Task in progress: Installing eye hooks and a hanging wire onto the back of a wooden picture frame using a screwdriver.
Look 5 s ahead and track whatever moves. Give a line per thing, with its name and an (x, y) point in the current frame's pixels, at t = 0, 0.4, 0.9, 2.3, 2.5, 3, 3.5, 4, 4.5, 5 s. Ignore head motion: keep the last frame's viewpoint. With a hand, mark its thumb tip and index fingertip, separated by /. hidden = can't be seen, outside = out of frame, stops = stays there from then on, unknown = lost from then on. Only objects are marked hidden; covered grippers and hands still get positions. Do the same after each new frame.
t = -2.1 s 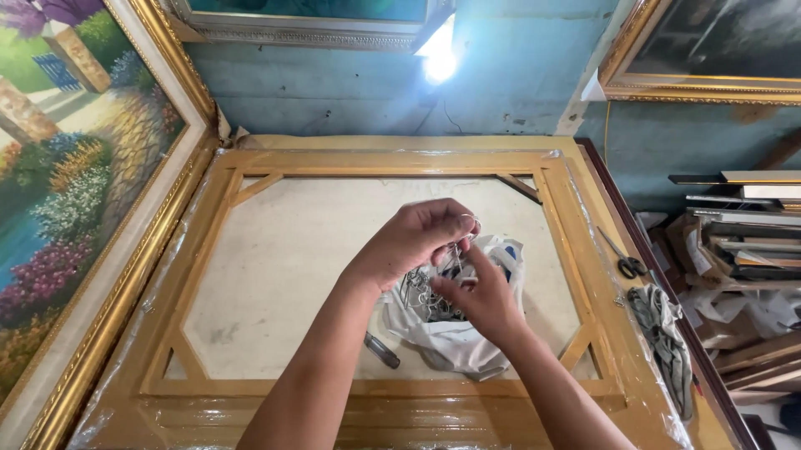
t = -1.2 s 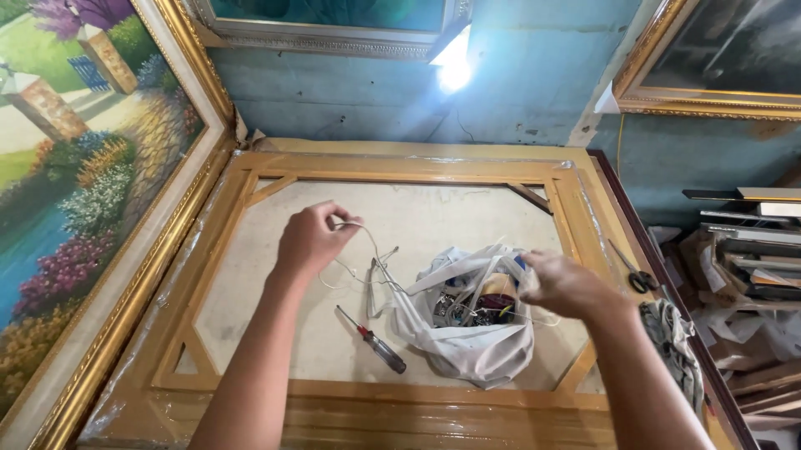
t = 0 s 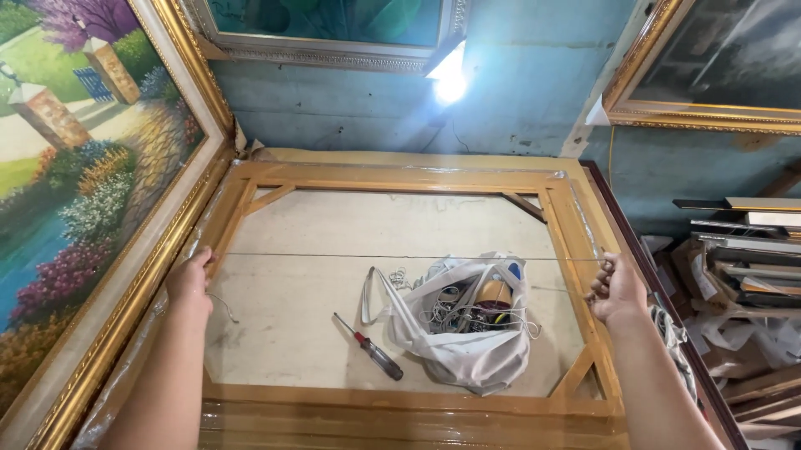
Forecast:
short grey wire: (400, 256) (404, 276) (484, 263) hidden hidden (432, 270) stops
long white hanging wire: hidden hidden hidden (428, 199) (443, 253) (508, 186) (437, 245) (396, 256) (364, 295) (336, 297)
left hand: (209, 252)/(212, 258) (244, 232)/(242, 250) (421, 220)/(428, 222) (437, 189)/(450, 190) (460, 241)/(466, 243) (518, 228)/(499, 165) (327, 231)/(319, 246) (197, 242)/(206, 252) (251, 243)/(247, 250) (410, 263)/(405, 244)
right hand: (606, 255)/(613, 270) (629, 239)/(631, 253) (488, 231)/(482, 248) (498, 305)/(500, 289) (517, 264)/(513, 261) (517, 155)/(501, 150) (579, 255)/(571, 239) (615, 252)/(610, 250) (504, 286)/(503, 278) (479, 303)/(478, 299)

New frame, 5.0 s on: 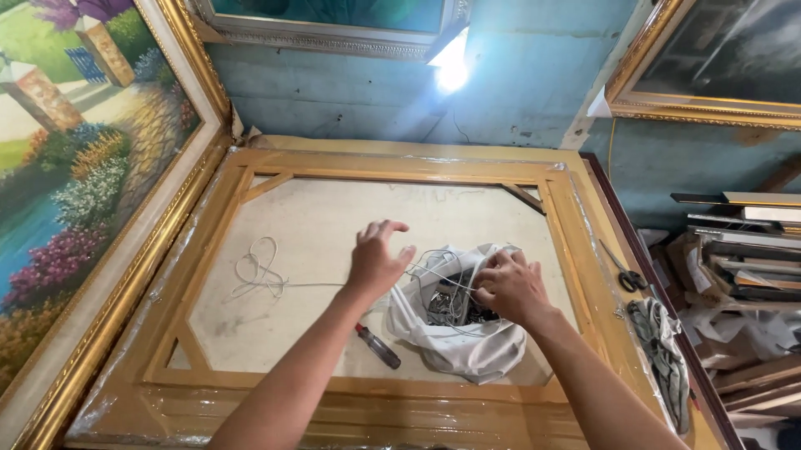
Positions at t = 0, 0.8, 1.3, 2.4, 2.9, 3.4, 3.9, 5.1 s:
long white hanging wire: (335, 285) (418, 259) (411, 283) (347, 298) (340, 300) (328, 294) (287, 294) (268, 292)
left hand: (411, 251)/(406, 233) (268, 252)/(262, 257) (174, 254)/(160, 267) (477, 311)/(478, 308) (445, 316)/(446, 302) (413, 340)/(409, 334) (253, 335)/(254, 336) (145, 298)/(151, 299)
right hand: (479, 293)/(478, 288) (638, 272)/(628, 259) (704, 290)/(695, 285) (484, 289)/(483, 299) (452, 313)/(452, 308) (404, 349)/(404, 333) (274, 348)/(273, 336) (141, 298)/(141, 286)

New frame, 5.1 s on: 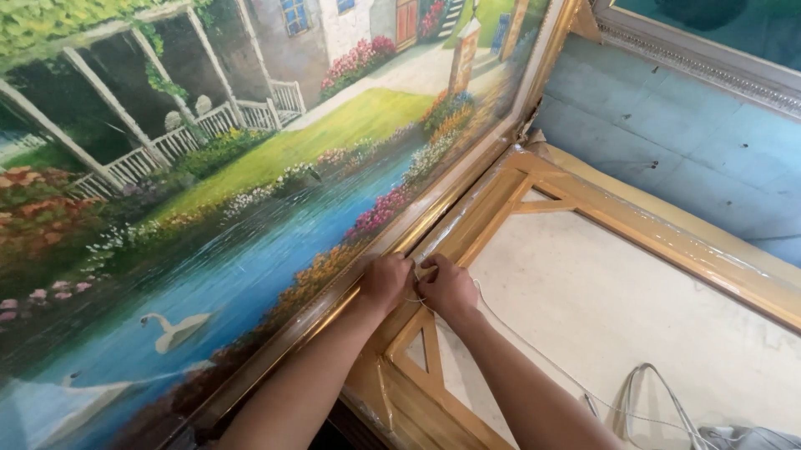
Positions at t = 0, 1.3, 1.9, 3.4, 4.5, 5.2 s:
long white hanging wire: (532, 350) (539, 359) (536, 357) (431, 307) stops
left hand: (402, 272)/(405, 275) (404, 283)/(417, 262) (408, 280)/(407, 275) (401, 277)/(405, 267) (404, 289)/(402, 279) (401, 270)/(403, 264)
right hand: (423, 289)/(422, 273) (414, 291)/(417, 280) (411, 291)/(416, 280) (413, 279)/(413, 262) (411, 273)/(403, 261) (414, 270)/(422, 269)

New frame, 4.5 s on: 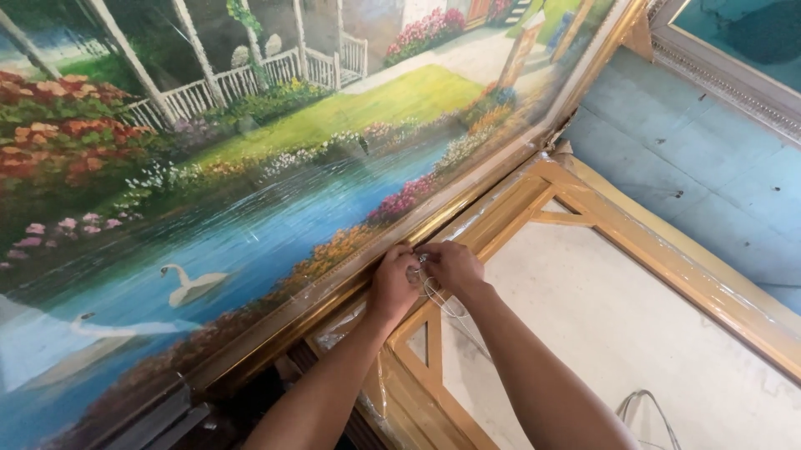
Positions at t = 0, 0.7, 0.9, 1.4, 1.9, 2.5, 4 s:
long white hanging wire: (438, 292) (437, 298) (440, 302) (441, 303) (443, 302) (442, 302) (454, 315)
left hand: (416, 279)/(416, 269) (416, 260)/(420, 255) (417, 262)/(416, 249) (420, 263)/(417, 248) (424, 270)/(421, 253) (423, 267)/(424, 250) (426, 272)/(432, 272)
right hand: (426, 265)/(419, 252) (429, 262)/(436, 262) stops

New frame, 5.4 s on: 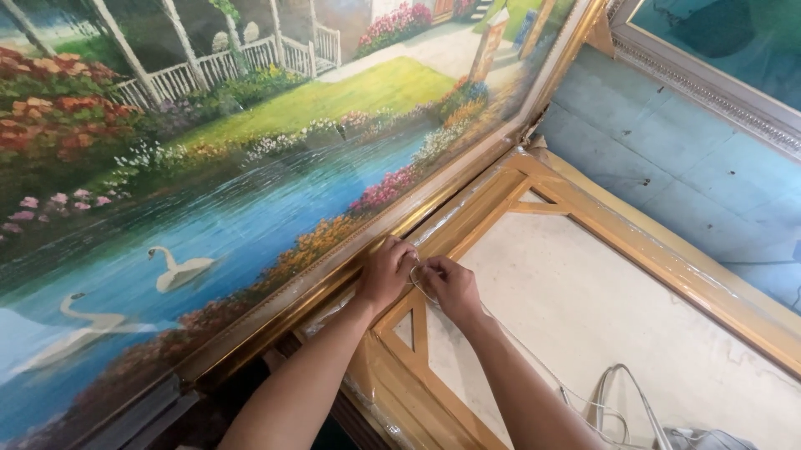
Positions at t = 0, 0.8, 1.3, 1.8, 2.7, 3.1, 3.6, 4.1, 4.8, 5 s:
long white hanging wire: (519, 344) (518, 346) (437, 295) (433, 287) (476, 294) (470, 285) (429, 289) stops
right hand: (426, 273)/(423, 269) (419, 264)/(420, 260) (423, 261)/(420, 258) (439, 253)/(440, 243) (413, 264)/(413, 250) (415, 260)/(409, 239) (420, 257)/(420, 240) (418, 256)/(416, 250) stops

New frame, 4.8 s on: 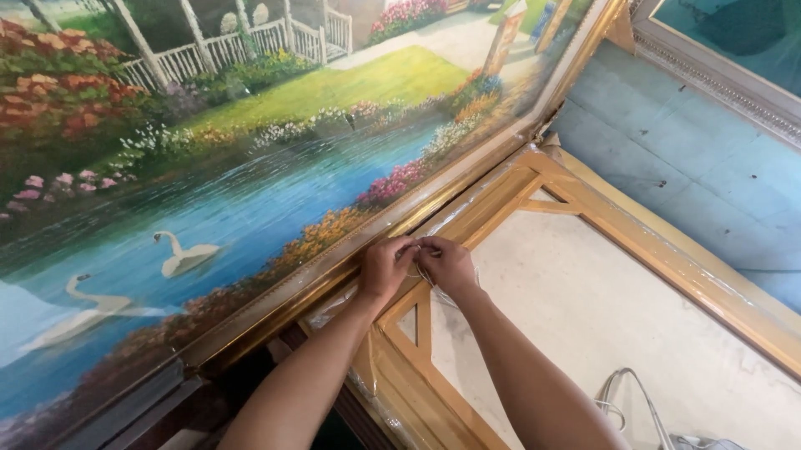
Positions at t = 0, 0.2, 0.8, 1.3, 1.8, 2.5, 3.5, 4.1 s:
long white hanging wire: (434, 286) (437, 287) (437, 288) (438, 288) (437, 290) (441, 287) (494, 318) (564, 379)
left hand: (419, 249)/(420, 244) (419, 249)/(421, 245) (416, 258)/(417, 243) (417, 254)/(418, 252) (407, 251)/(406, 254) (414, 268)/(409, 275) (443, 292)/(438, 295) outside
right hand: (419, 257)/(418, 245) (420, 255)/(419, 247) (419, 251)/(414, 252) (423, 251)/(425, 254) (426, 245)/(421, 252) (425, 239)/(435, 240) (528, 334)/(518, 352) outside

